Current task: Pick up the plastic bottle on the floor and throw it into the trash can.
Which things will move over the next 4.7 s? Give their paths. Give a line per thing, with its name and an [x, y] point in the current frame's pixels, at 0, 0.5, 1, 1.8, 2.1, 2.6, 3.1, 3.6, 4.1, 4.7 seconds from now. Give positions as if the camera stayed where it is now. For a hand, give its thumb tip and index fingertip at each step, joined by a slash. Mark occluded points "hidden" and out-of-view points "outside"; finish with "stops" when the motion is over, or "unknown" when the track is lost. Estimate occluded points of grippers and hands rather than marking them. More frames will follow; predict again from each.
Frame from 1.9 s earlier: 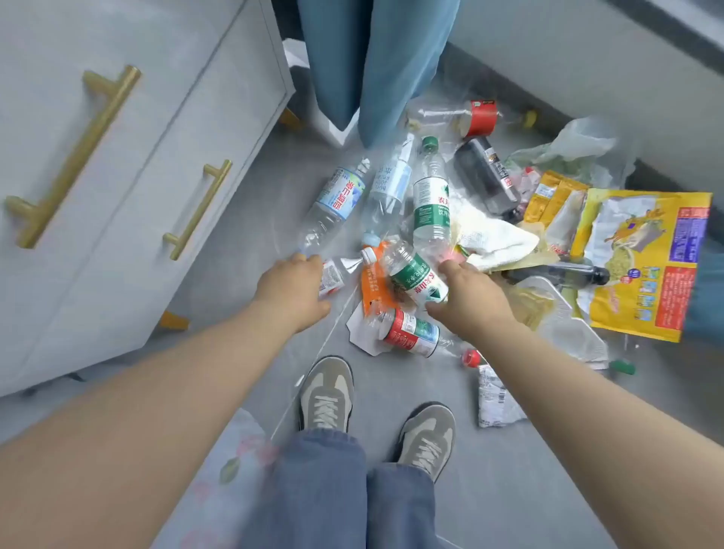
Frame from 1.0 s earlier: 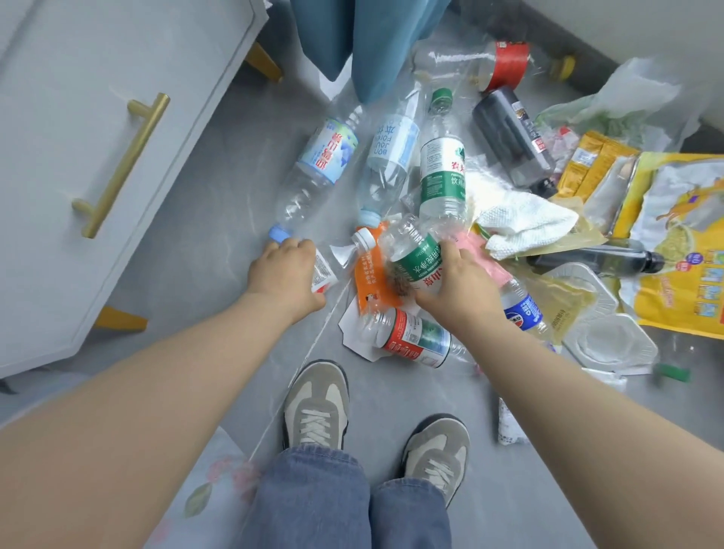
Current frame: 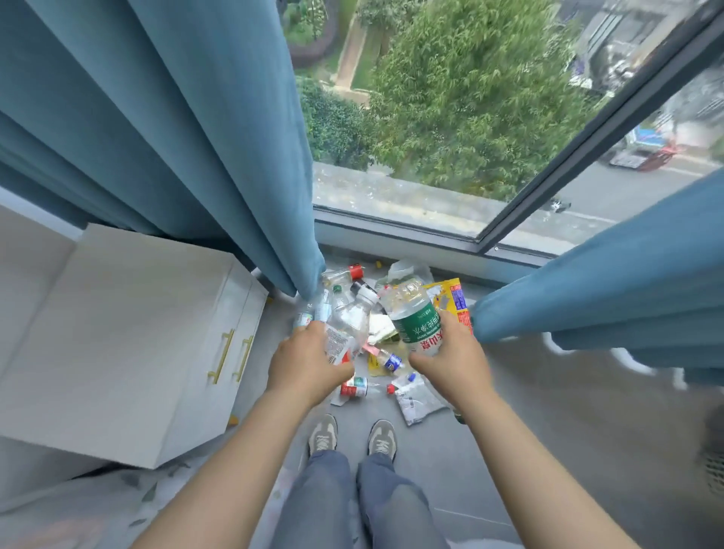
clear bottle with white cap and red-white label: [343, 337] [653, 240] hidden hidden hidden hidden hidden outside outside outside
clear bottle with green-white label: [416, 323] [610, 283] outside outside outside outside outside outside outside outside
left hand: [351, 354]/[328, 341] [662, 272]/[630, 207] unknown
right hand: [408, 350]/[420, 327] outside unknown

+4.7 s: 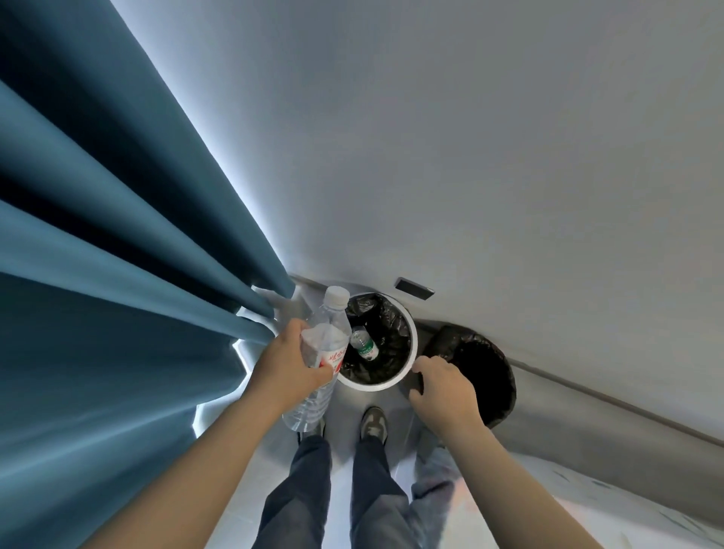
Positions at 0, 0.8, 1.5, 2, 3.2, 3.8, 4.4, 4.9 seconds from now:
clear bottle with white cap and red-white label: [321, 357] [366, 379] [366, 379] [366, 379] hidden hidden hidden hidden
left hand: [332, 364]/[312, 331] [368, 353]/[361, 326] [302, 391]/[292, 381] [198, 430]/[180, 402] unknown
right hand: [418, 385]/[414, 368] [453, 401]/[451, 382] [400, 382]/[397, 358] [294, 378]/[273, 346] unknown

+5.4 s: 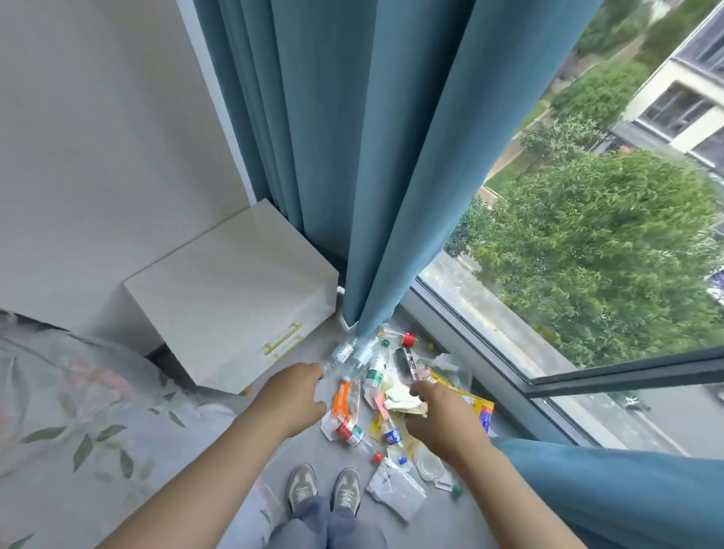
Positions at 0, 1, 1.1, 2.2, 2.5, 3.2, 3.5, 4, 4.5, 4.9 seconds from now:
clear bottle with blue cap and colorful label: [340, 354] [340, 354] [340, 354] [343, 351] [338, 357] [388, 347] [469, 324] outside hidden hidden
clear bottle with green cap and green-white label: [377, 371] [377, 371] [377, 371] [379, 363] [379, 368] [456, 371] [582, 365] outside hidden hidden
left hand: [323, 396]/[321, 376] [330, 378]/[324, 366] [329, 379]/[323, 368] [339, 372]/[329, 356] [337, 377]/[325, 364] [385, 375]/[366, 350] [464, 373]/[440, 336] outside unknown
right hand: [415, 417]/[410, 386] [373, 386]/[381, 373] [371, 388]/[380, 375] [365, 376]/[381, 357] [368, 379]/[386, 363] [432, 393]/[472, 370] [542, 394]/[624, 375] unknown

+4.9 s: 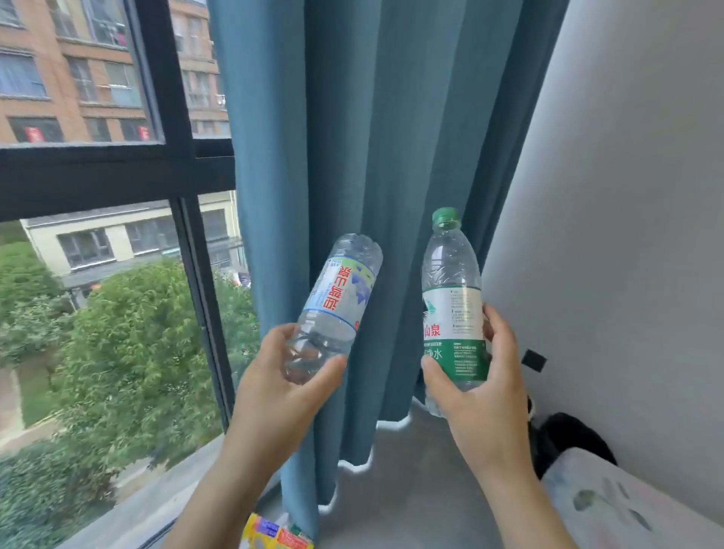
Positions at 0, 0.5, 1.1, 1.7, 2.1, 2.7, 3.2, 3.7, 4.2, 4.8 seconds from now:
clear bottle with blue cap and colorful label: [335, 303] [482, 304] [495, 316] [495, 338] [498, 350] [483, 362] [475, 387] [468, 408] [481, 422] [489, 422]
clear bottle with green cap and green-white label: [452, 315] [598, 326] [589, 333] [569, 347] [569, 356] [548, 362] [534, 379] [513, 388] stops
left hand: [339, 358]/[320, 339] [519, 328]/[503, 308] [527, 307]/[510, 297] [521, 306]/[507, 300] [533, 308]/[518, 304] [511, 305]/[497, 304] [504, 320]/[492, 319] [498, 338]/[486, 336] [508, 349]/[498, 346] [520, 342]/[515, 341]
right hand: [424, 362]/[477, 304] [584, 345]/[637, 309] [580, 334]/[607, 307] [563, 327]/[579, 315] [572, 325]/[583, 321] [548, 322]/[556, 326] [532, 339]/[540, 344] [525, 354]/[532, 359] [547, 365]/[548, 363] [556, 355]/[559, 353]

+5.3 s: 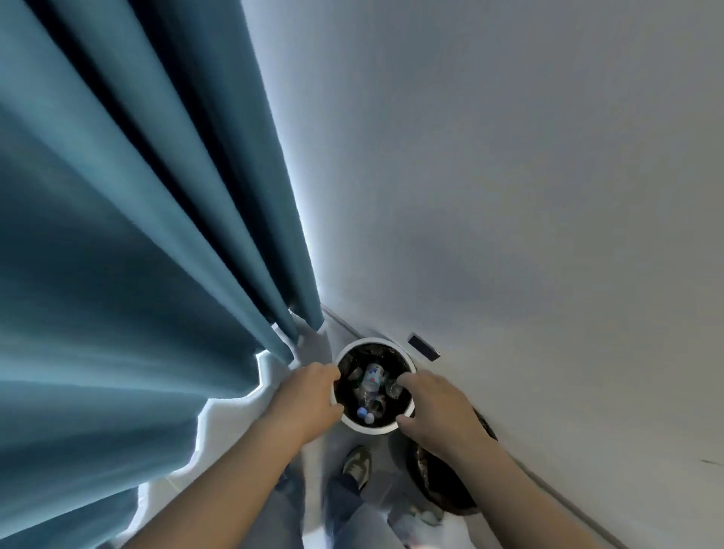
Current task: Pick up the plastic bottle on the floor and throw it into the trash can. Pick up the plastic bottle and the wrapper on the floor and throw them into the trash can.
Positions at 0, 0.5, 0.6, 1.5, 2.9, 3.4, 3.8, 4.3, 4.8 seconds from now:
left hand: [338, 395]/[337, 374] [118, 496]/[116, 458] outside/[33, 516] outside outside outside outside outside outside
right hand: [395, 408]/[396, 378] [192, 445]/[177, 410] [115, 493]/[99, 454] outside outside outside outside outside outside

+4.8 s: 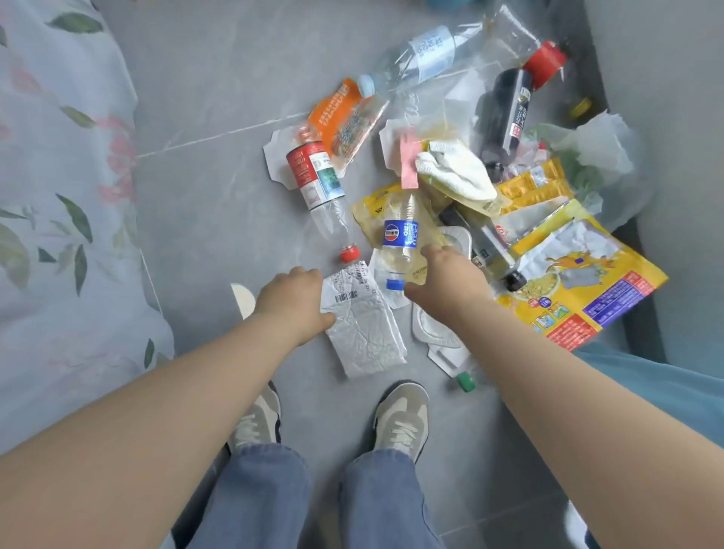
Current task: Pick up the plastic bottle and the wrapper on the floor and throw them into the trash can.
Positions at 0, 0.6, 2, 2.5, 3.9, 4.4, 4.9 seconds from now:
small Pepsi bottle with blue label: [399, 233] [398, 232] [459, 257] [453, 259] [559, 282] hidden hidden
white and yellow plastic wrappers: [362, 320] [362, 320] [362, 320] [384, 266] [414, 265] hidden hidden
left hand: [335, 314]/[313, 287] [352, 308]/[332, 277] [358, 270]/[375, 257] [380, 234]/[382, 226] [380, 222]/[371, 211] unknown
right hand: [407, 281]/[424, 255] [383, 251]/[423, 214] [454, 283]/[477, 247] [450, 284]/[467, 256] [528, 330]/[562, 304] unknown

